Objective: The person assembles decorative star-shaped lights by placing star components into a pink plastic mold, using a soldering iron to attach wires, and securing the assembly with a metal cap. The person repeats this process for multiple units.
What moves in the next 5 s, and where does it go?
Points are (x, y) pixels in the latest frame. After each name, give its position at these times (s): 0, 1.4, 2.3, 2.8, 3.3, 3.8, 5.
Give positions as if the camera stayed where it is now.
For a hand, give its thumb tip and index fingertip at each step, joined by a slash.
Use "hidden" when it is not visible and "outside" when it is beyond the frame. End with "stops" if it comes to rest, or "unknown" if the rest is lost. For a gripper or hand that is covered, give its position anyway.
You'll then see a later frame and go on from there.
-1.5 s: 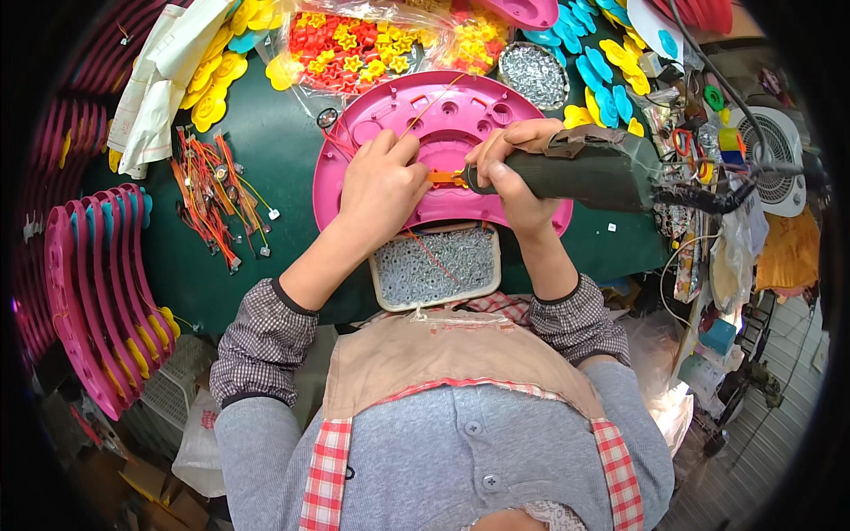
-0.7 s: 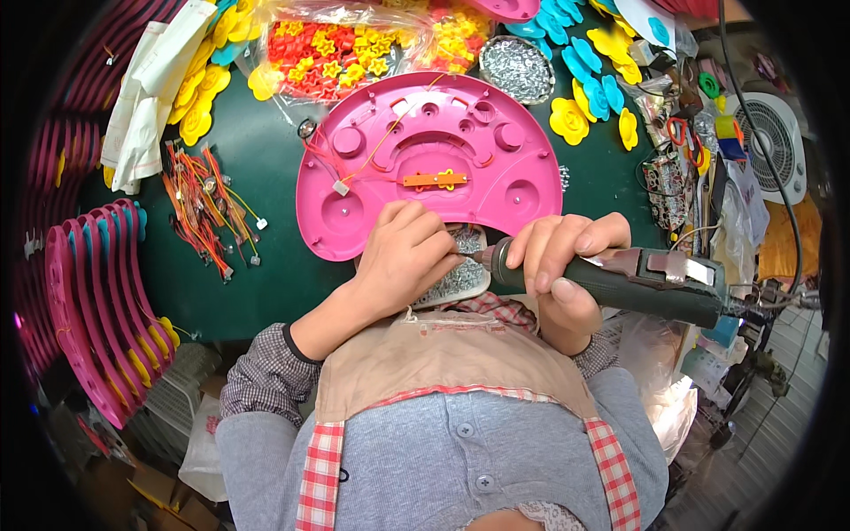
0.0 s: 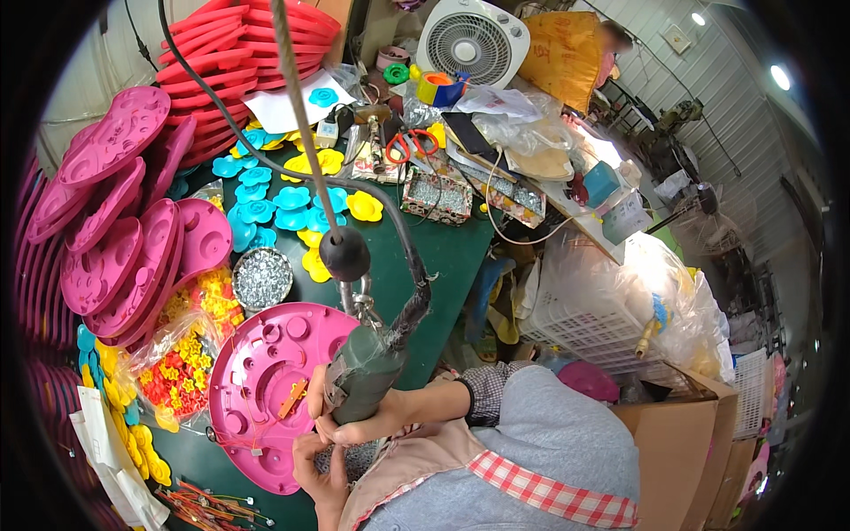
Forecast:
dark green electric screwdriver: (361, 372) (300, 377) (341, 340) (379, 318) (384, 317) (378, 314) (332, 226)
small round wired speaker: (212, 433) (212, 433) (210, 431) (267, 414) (277, 327) stops
left hand: (337, 447)/(323, 447) (356, 432)/(310, 409) (213, 440)/(203, 426) (280, 419)/(271, 397) (281, 335)/(276, 317) (278, 339)/(271, 323) (286, 335)/(278, 329)
right hand: (336, 436)/(313, 409) (279, 409)/(258, 375) (317, 363)/(300, 326) (342, 350)/(334, 317) (343, 358)/(335, 325) (340, 352)/(334, 317) (288, 242)/(292, 206)

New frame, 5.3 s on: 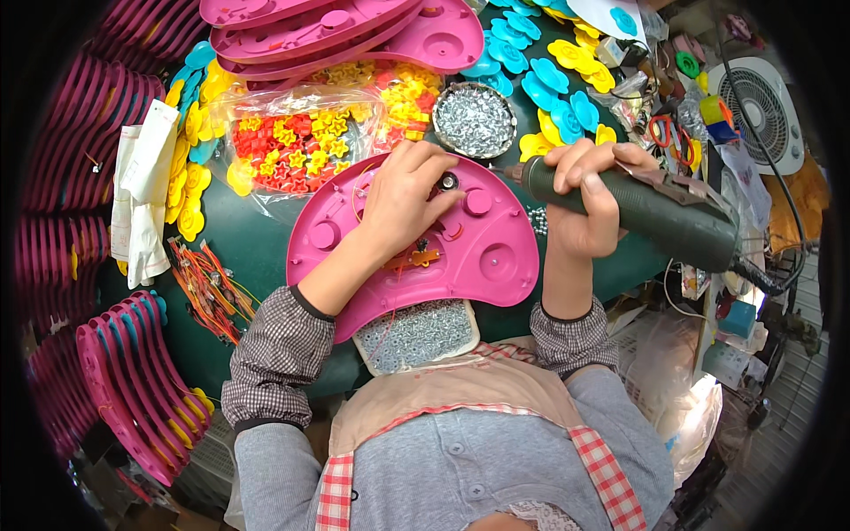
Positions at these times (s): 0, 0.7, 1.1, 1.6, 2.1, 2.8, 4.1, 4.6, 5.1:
dark green electric screwdriver: (631, 207) (627, 250) (639, 263) (616, 211) (585, 182) (602, 179) (546, 142) (546, 128) (523, 152)
left hand: (457, 189)/(453, 167) (464, 238)/(452, 217) (466, 256)/(456, 237) (465, 133)/(450, 122) (463, 141)/(450, 143) (454, 212)/(439, 200) (448, 219)/(429, 187) (438, 202)/(427, 173) (425, 180)/(423, 178)
right hand: (586, 175)/(623, 137) (594, 247)/(632, 190) (601, 268)/(636, 203) (553, 181)/(591, 145) (517, 162)/(547, 127) (542, 165)/(567, 122) (456, 150)/(471, 112) (473, 136)/(481, 93) (468, 159)/(497, 128)

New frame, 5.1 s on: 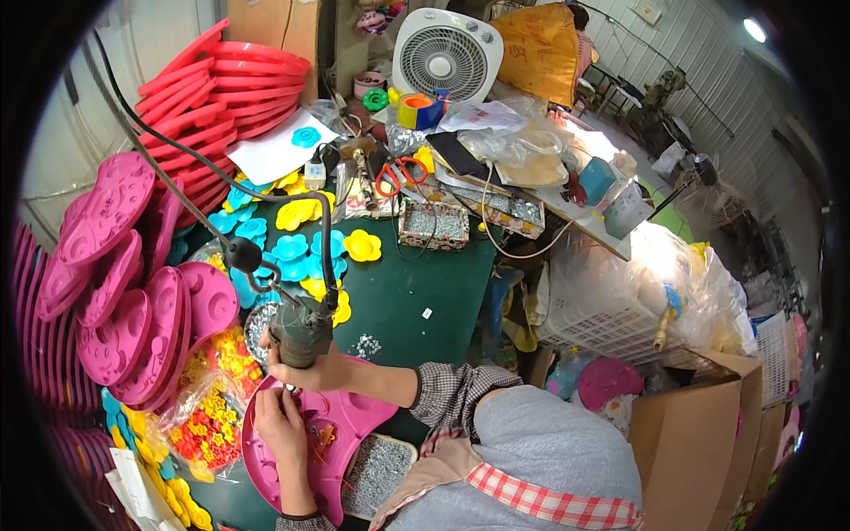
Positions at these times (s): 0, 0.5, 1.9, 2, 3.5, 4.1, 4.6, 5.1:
dark green electric screwdriver: (300, 332) (393, 274) (349, 254) stops
yellow wire with white connector: hidden hidden (297, 456) (299, 457) (267, 464) (320, 473) (309, 467) (315, 477)
left hand: (284, 393)/(282, 392) (274, 404)/(268, 395) (308, 478)/(299, 476) (316, 481)/(307, 479) (265, 464)/(259, 454) (342, 482)/(330, 483) (323, 468)/(313, 465) (337, 484)/(315, 480)
right hand: (271, 374)/(266, 344) (350, 298)/(348, 264) (335, 376)/(331, 374) (331, 373)/(328, 372) (300, 441)/(292, 437) (324, 379)/(318, 376) (299, 397)/(294, 397) (326, 374)/(310, 363)

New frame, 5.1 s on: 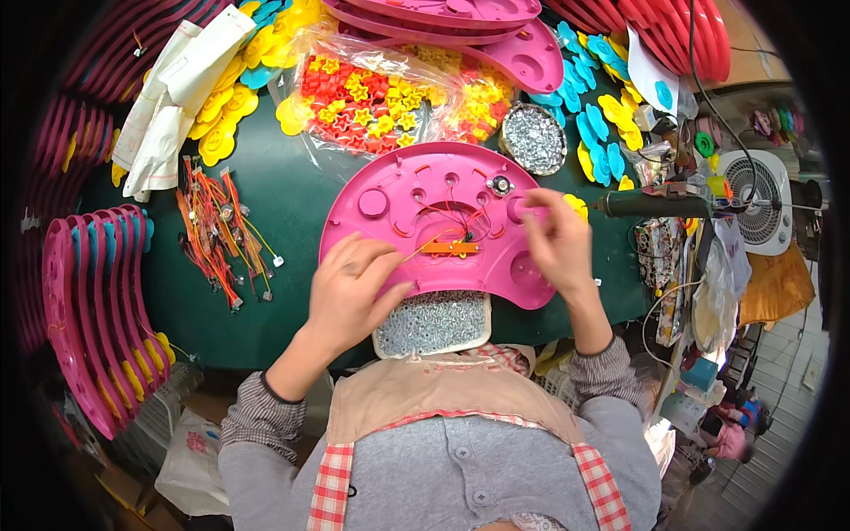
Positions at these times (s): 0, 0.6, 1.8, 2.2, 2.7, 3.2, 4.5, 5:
pink plastic tray with circuit board: (444, 222) (230, 144) (51, 339) stops
small round wired speaker: (501, 185) (245, 10) hidden hidden hidden hidden hidden hidden
yellow wire with white connector: (398, 259) (176, 189) hidden hidden hidden hidden hidden hidden
blue plastic flower: hidden hidden (256, 78) (269, 84) (326, 201) (349, 212) (356, 261) (353, 258)
yellow plastic flower: (574, 207) (575, 226) (573, 215) (569, 219) (376, 257) (496, 242) (517, 247) (517, 247)
left hand: (404, 287)/(396, 260) (190, 295)/(183, 281) (273, 131)/(260, 94) (297, 141)/(284, 104) (356, 262)/(344, 225) (349, 216)/(346, 193) (360, 267)/(359, 240) (357, 266)/(356, 240)
right hand: (528, 218)/(532, 197) (578, 209)/(570, 205) (560, 212)/(570, 198) (556, 224)/(580, 199) (392, 266)/(381, 244) (496, 246)/(501, 227) outside outside

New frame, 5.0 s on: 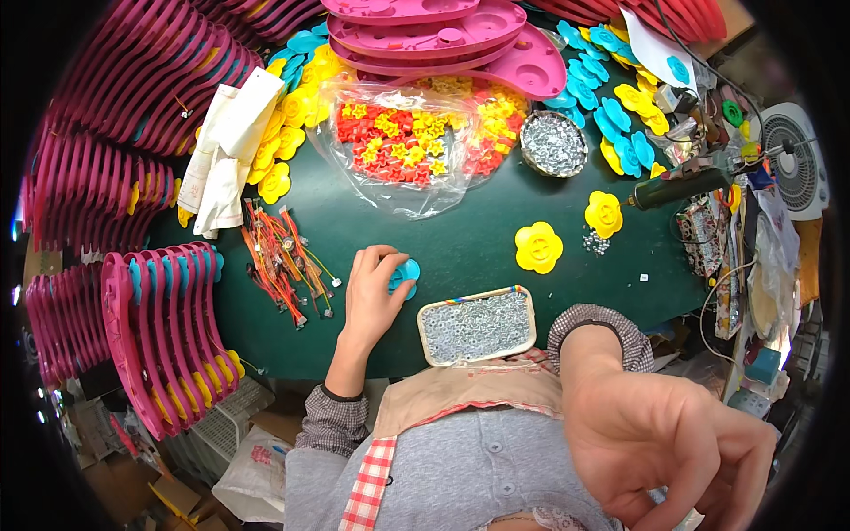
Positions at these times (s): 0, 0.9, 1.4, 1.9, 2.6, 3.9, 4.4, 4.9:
pink plastic tray with star holes: hidden outside (337, 150) (455, 195) (466, 225) (460, 211) (455, 235) (463, 229)
blue plastic flower: (401, 276) (398, 293) (398, 293) (398, 293) (398, 293) (398, 293) hidden hidden
left hand: (408, 284)/(403, 260) (397, 265)/(375, 227) (303, 271)/(295, 232) (283, 253)/(313, 208) (365, 265)/(352, 232) (372, 250)/(353, 214) (379, 281)/(360, 252) (365, 194)/(354, 168)
right hand: outside (397, 13)/(423, 0) (503, 219)/(503, 202) (584, 214)/(566, 182) (551, 261)/(564, 222) (555, 245)/(567, 205) (556, 254)/(561, 213) (558, 183)/(563, 158)

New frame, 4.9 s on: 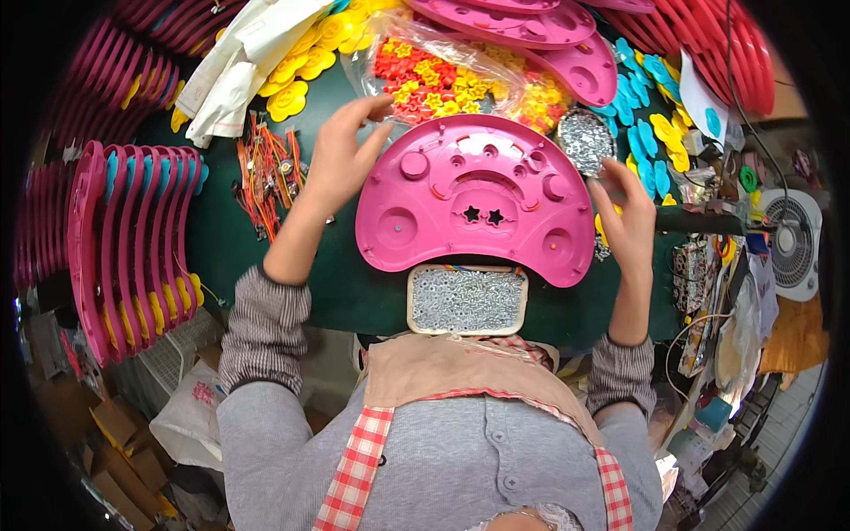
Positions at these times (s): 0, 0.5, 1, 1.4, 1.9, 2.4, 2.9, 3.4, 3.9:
small red plastic star: hidden hidden (447, 103) (478, 220) stops
left hand: (396, 130)/(393, 101) (415, 106)/(419, 93) (444, 121)/(454, 107) (463, 227)/(478, 218) (467, 223)/(476, 215) (433, 297)/(435, 289) (435, 298)/(440, 290) (445, 302)/(460, 298) (449, 225)/(457, 218)
right hand: (591, 185)/(601, 164) (488, 99)/(489, 93) (507, 221)/(506, 213) (506, 221)/(509, 211) (504, 223)/(511, 218) (465, 309)/(472, 305) (508, 231)/(511, 226) (508, 224)/(510, 220) (703, 249)/(727, 255)

